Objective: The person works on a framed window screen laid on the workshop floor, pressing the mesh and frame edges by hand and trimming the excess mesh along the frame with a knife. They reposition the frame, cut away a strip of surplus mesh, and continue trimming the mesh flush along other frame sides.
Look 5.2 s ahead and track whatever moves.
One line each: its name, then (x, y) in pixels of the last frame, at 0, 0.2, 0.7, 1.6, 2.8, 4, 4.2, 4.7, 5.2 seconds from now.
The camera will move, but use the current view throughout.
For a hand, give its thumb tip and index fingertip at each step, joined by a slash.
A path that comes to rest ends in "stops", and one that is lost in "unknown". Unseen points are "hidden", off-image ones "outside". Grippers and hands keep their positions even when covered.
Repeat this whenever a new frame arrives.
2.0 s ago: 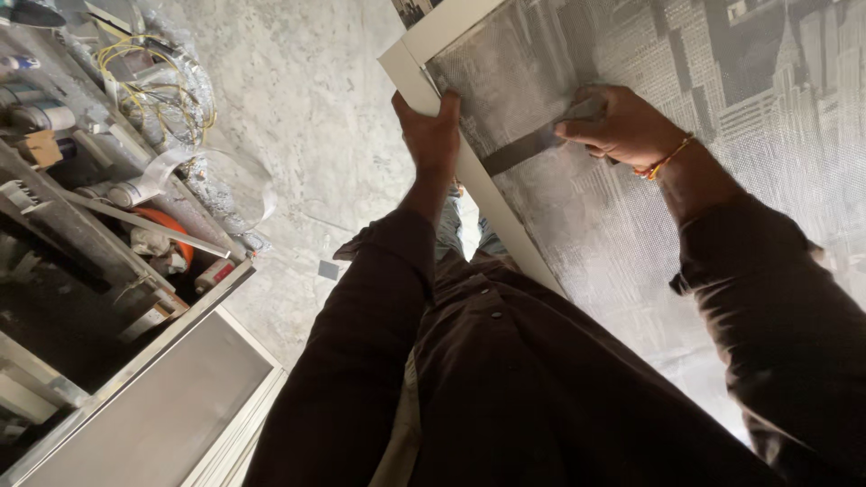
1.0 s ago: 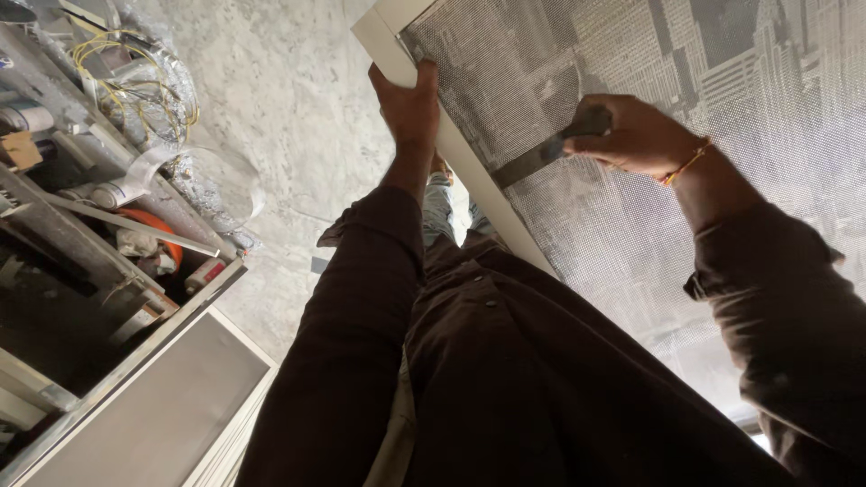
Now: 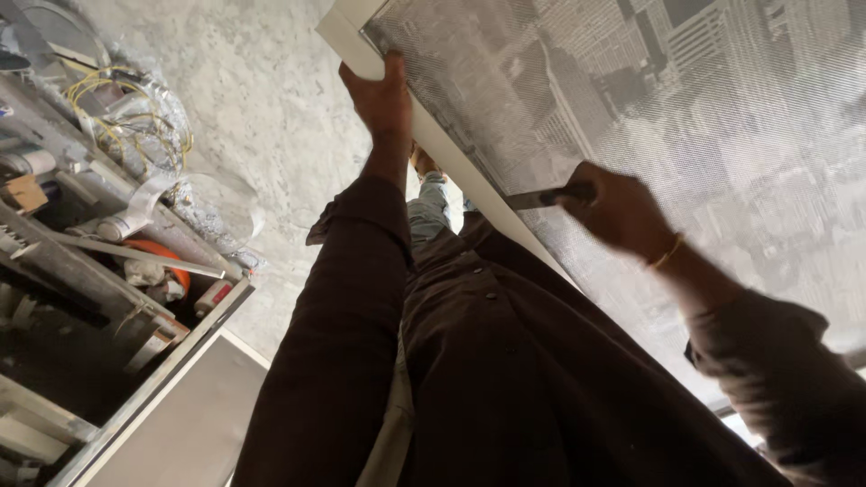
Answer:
flat metal knife with dark handle: (549, 198) (573, 206) (591, 197) (444, 6) (436, 10) (448, 76) (483, 61) outside outside
left hand: (396, 54)/(355, 50) (396, 52)/(357, 49) (392, 45)/(358, 43) outside outside outside outside outside outside
right hand: (558, 199)/(573, 195) (582, 216)/(593, 213) (611, 198)/(619, 199) outside/(476, 4) (446, 7)/(461, 13) (461, 73)/(478, 72) (502, 55)/(507, 60) (555, 9)/(551, 15) outside

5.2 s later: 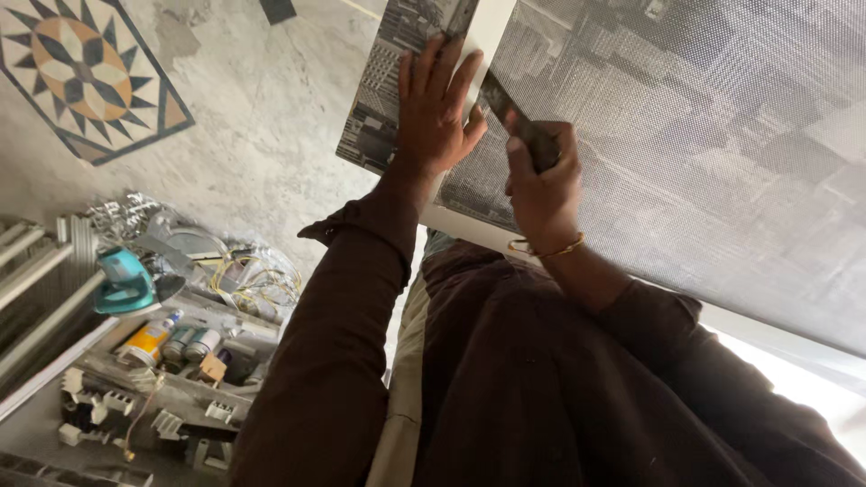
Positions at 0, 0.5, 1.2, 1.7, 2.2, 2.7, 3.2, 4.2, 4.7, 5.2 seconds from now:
flat metal knife with dark handle: (517, 119) (561, 104) (557, 105) (560, 115) (544, 131) (530, 138) (525, 162) (492, 214) (478, 217) (465, 215)
left hand: (475, 105)/(475, 53) (472, 105)/(474, 55) (469, 108)/(473, 58) (471, 108)/(473, 59) (459, 96)/(474, 62) (458, 97)/(475, 60) (456, 92)/(477, 63) (455, 96)/(478, 63) (435, 99)/(458, 61) (445, 102)/(465, 64)
right hand: (526, 137)/(537, 132) (580, 109)/(578, 108) (576, 106)/(572, 108) (572, 127)/(569, 125) (560, 138)/(555, 136) (541, 147)/(538, 146) (538, 173)/(535, 169) (502, 232)/(501, 224) (486, 232)/(483, 227) (469, 235)/(468, 221)

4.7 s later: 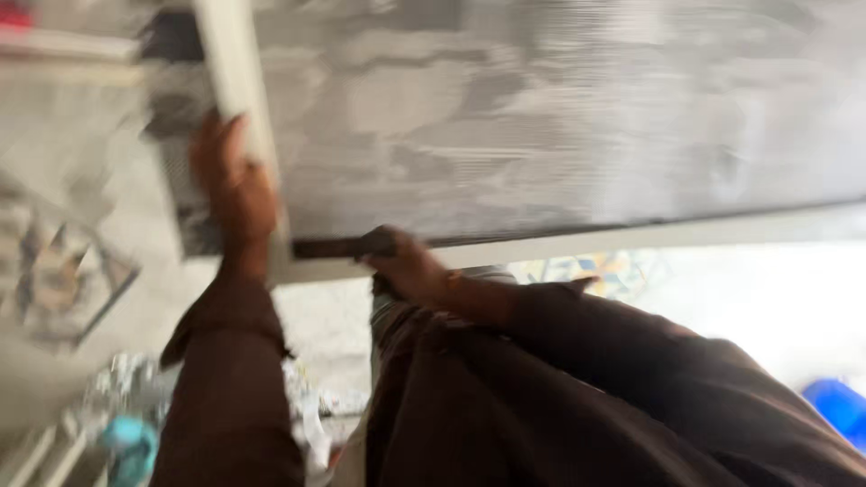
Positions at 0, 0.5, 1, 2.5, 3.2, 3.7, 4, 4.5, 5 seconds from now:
flat metal knife with dark handle: (346, 248) (325, 253) (408, 244) (320, 222) (299, 219) (293, 193) (312, 182) (434, 204) (638, 202)
left hand: (250, 161)/(239, 119) (242, 161)/(236, 120) (255, 174)/(232, 135) (297, 191)/(255, 146) (294, 189)/(256, 142) (295, 190)/(258, 140) (292, 195)/(255, 143) (283, 197)/(252, 147) (278, 202)/(249, 153)
right hand: (360, 258)/(358, 254) (335, 269)/(336, 256) (436, 258)/(431, 248) (327, 218)/(344, 202) (299, 221)/(309, 203) (293, 213)/(307, 189) (311, 208)/(324, 189) (443, 201)/(456, 191) (647, 203)/(657, 186)

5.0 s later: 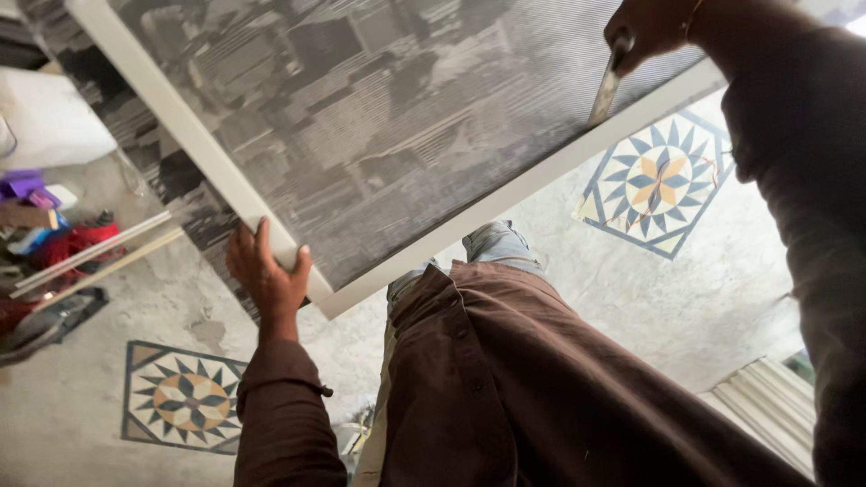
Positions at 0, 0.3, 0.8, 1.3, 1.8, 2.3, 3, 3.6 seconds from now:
flat metal knife with dark handle: (609, 81) (737, 4) (733, 59) outside outside outside outside outside
left hand: (305, 248)/(265, 221) (302, 224)/(258, 207) (734, 107)/(707, 66) outside outside outside outside outside
right hand: (616, 76)/(619, 55) (722, 10)/outside (727, 106)/(741, 74) outside outside outside outside outside

